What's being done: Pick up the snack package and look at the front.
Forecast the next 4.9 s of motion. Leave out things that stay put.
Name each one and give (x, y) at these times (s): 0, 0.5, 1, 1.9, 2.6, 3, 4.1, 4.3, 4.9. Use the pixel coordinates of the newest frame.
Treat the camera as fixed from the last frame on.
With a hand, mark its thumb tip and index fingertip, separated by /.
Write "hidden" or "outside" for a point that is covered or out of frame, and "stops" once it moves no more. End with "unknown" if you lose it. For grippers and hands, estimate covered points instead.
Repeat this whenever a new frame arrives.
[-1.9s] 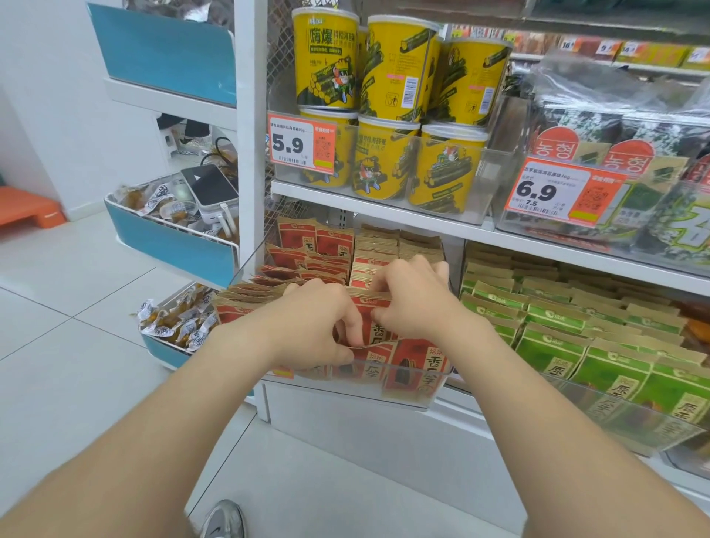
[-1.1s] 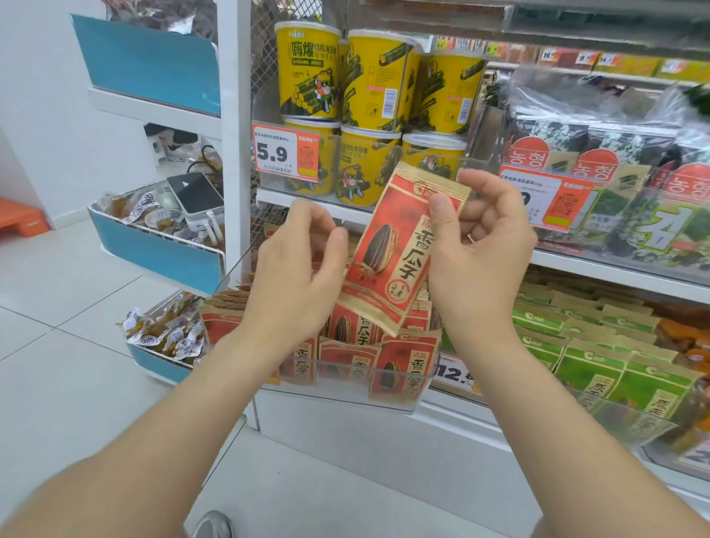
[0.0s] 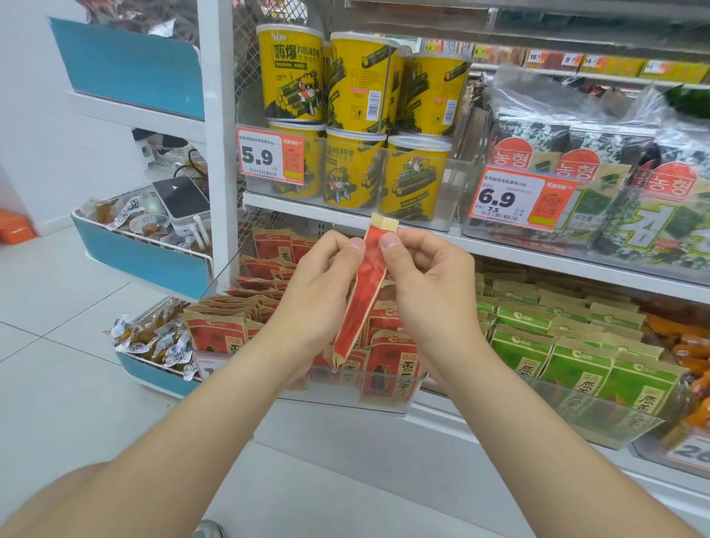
red and tan sunflower seed packet: (362, 291) (329, 267) (352, 222) (356, 227) (347, 230) (343, 220) (346, 231) (346, 234) (357, 236)
left hand: (358, 242)/(363, 269) (315, 208)/(328, 230) (348, 250)/(352, 229) (346, 253)/(359, 240) (324, 241)/(343, 233) (324, 239)/(339, 226) (359, 277)/(349, 229) (356, 281)/(353, 245) (352, 287)/(359, 258)
right hand: (389, 241)/(381, 243) (326, 285)/(325, 228) (361, 245)/(355, 266) (333, 291)/(356, 285) (369, 260)/(364, 257) (362, 280)/(363, 249) (369, 257)/(363, 261) (356, 259)/(362, 269) (366, 251)/(372, 264)

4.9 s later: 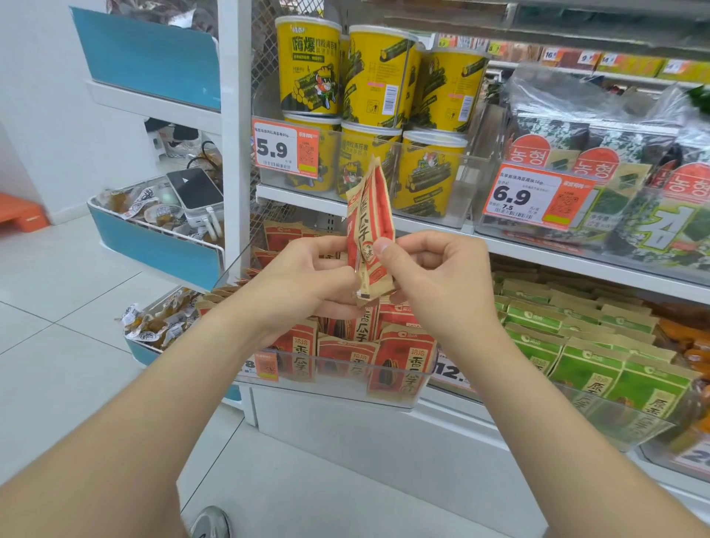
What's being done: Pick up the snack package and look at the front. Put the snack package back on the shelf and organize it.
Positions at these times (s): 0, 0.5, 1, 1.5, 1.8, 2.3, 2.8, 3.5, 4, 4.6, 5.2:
red and tan sunflower seed packet: (371, 230) (357, 220) (356, 229) (352, 277) (354, 287) (361, 303) (351, 303) (367, 296) (356, 302) (371, 295) (352, 279)
left hand: (364, 280)/(372, 252) (360, 267)/(371, 244) (363, 287)/(381, 269) (361, 233)/(360, 234) (372, 256)/(349, 234) (356, 247)/(365, 247) (372, 249)/(365, 251) (364, 239)/(381, 254) (342, 223)/(373, 244) (379, 226)/(372, 251) (347, 221)/(342, 239)
right hand: (380, 245)/(385, 258) (372, 252)/(366, 254) (368, 259)/(361, 266) (359, 307)/(358, 311) (382, 253)/(368, 259) (378, 262)/(368, 266) (373, 270)/(359, 268) (393, 248)/(388, 253) (393, 226)/(373, 249) (392, 232)/(386, 233) (357, 259)/(361, 253)

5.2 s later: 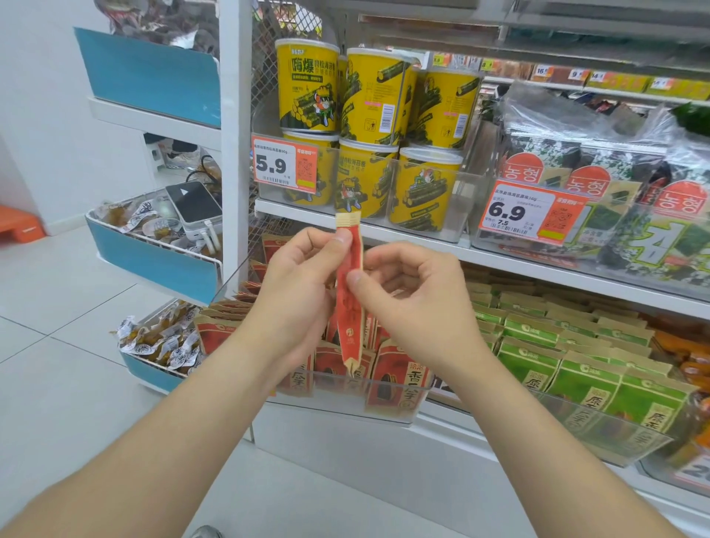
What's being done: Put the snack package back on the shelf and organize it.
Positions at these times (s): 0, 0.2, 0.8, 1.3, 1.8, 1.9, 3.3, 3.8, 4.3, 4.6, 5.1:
red and tan sunflower seed packet: (351, 295) (335, 274) (367, 252) (352, 254) (356, 254) (362, 252) (391, 257) (353, 318) (344, 329) (344, 345) hidden
left hand: (346, 238)/(340, 256) (319, 222)/(323, 238) (375, 298)/(372, 221) (369, 305)/(372, 231) (364, 273)/(367, 230) (360, 264)/(363, 229) (354, 291)/(329, 296) (339, 345)/(340, 352) (341, 341)/(333, 317) (335, 349)/(341, 346) (339, 346)/(350, 337)
right hand: (355, 276)/(360, 270) (338, 293)/(353, 280) (381, 261)/(374, 264) (366, 295)/(363, 259) (350, 302)/(363, 258) (338, 309)/(367, 257) (369, 283)/(422, 225) (361, 298)/(356, 284) (365, 315)/(352, 328) (365, 324)/(358, 344) (363, 304)/(355, 297)

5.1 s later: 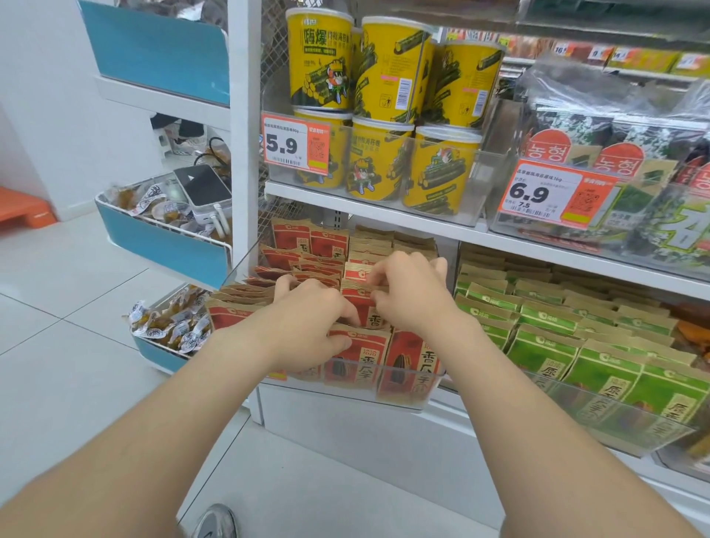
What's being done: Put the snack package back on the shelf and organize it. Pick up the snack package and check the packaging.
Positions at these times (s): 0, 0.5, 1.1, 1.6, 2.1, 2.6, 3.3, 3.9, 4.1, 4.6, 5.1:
red and tan sunflower seed packet: (362, 300) (396, 235) (388, 282) (392, 300) (369, 269) (390, 223) (382, 229) (375, 239) (374, 233) (384, 216) (380, 217)
left hand: (351, 331)/(362, 322) (337, 272)/(356, 279) (377, 230)/(381, 224) (391, 235)/(406, 249) (347, 210)/(356, 225) (387, 262)/(387, 202) (373, 265)/(381, 215) (352, 240)/(372, 228) (350, 237)/(371, 221) (364, 236)/(377, 240) (357, 233)/(371, 250)
right hand: (375, 289)/(366, 282) (429, 214)/(420, 196) (418, 221)/(405, 220) (411, 236)/(393, 240) (367, 268)/(364, 248) (397, 234)/(388, 257) (386, 239)/(397, 278) (369, 269)/(389, 245) (391, 255)/(382, 259) (402, 243)/(400, 238) (393, 251)/(402, 271)

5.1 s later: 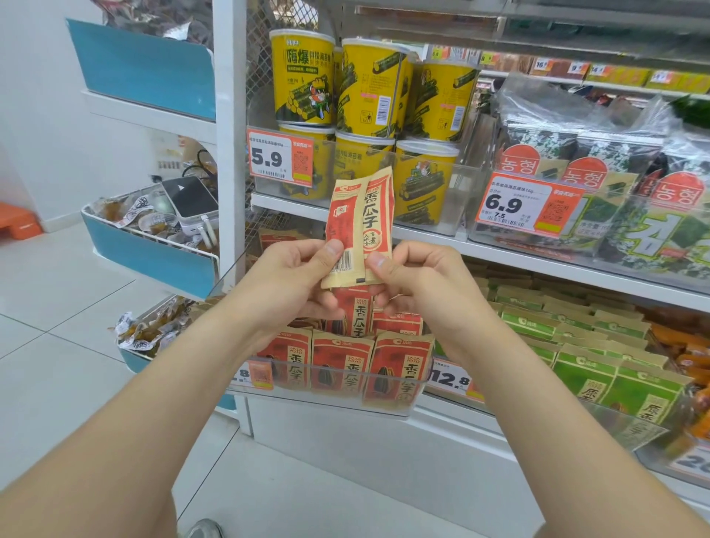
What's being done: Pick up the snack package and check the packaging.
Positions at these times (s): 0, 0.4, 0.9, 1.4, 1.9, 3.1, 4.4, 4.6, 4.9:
red and tan sunflower seed packet: (359, 228) (359, 226) (390, 246) (395, 247) (389, 246) (356, 294) (352, 287) (347, 274) (348, 238)
left hand: (338, 244)/(353, 260) (357, 280)/(362, 268) (375, 287)/(388, 284) (364, 279)/(351, 257) (385, 284)/(360, 264) (369, 259)/(340, 256) (366, 241)/(367, 255) (348, 224)/(354, 234) (349, 234)/(354, 207)
right hand: (373, 261)/(382, 280) (385, 243)/(376, 265) (407, 236)/(392, 260) (399, 241)/(402, 273) (387, 238)/(399, 267) (371, 261)/(357, 268) (376, 245)/(370, 248) (347, 266)/(356, 246) (353, 260)/(365, 256)

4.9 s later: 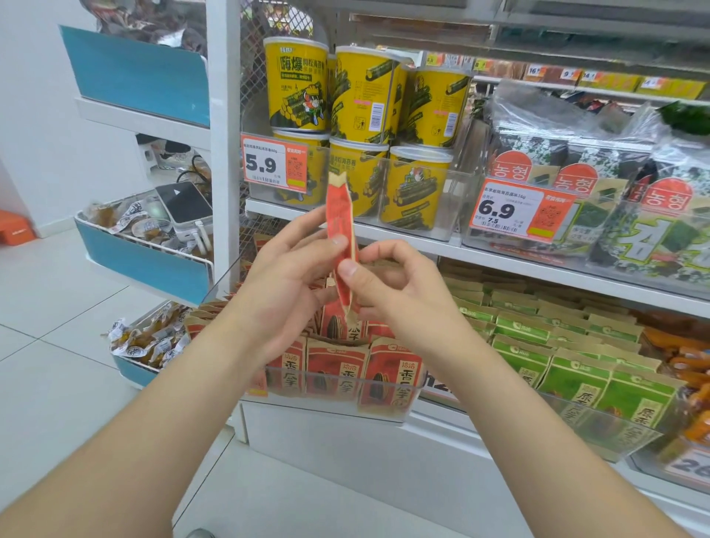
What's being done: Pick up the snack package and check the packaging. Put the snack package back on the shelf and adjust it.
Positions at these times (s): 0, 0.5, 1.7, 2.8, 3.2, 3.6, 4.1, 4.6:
red and tan sunflower seed packet: (342, 244) (355, 244) (368, 279) (374, 250) (352, 299) (350, 291) (341, 317) hidden
left hand: (342, 241)/(348, 213) (367, 285)/(357, 214) (345, 256)/(366, 259) (347, 273)/(347, 270) (338, 352)/(333, 336) (336, 333)/(322, 331) (338, 339)/(326, 337) (331, 347)/(339, 329)
right hand: (346, 266)/(359, 262) (362, 254)/(369, 292) (405, 240)/(406, 257) (384, 259)/(400, 234) (362, 299)/(354, 257) (368, 277)/(364, 260) (359, 303)/(352, 318) (366, 292)/(349, 282)

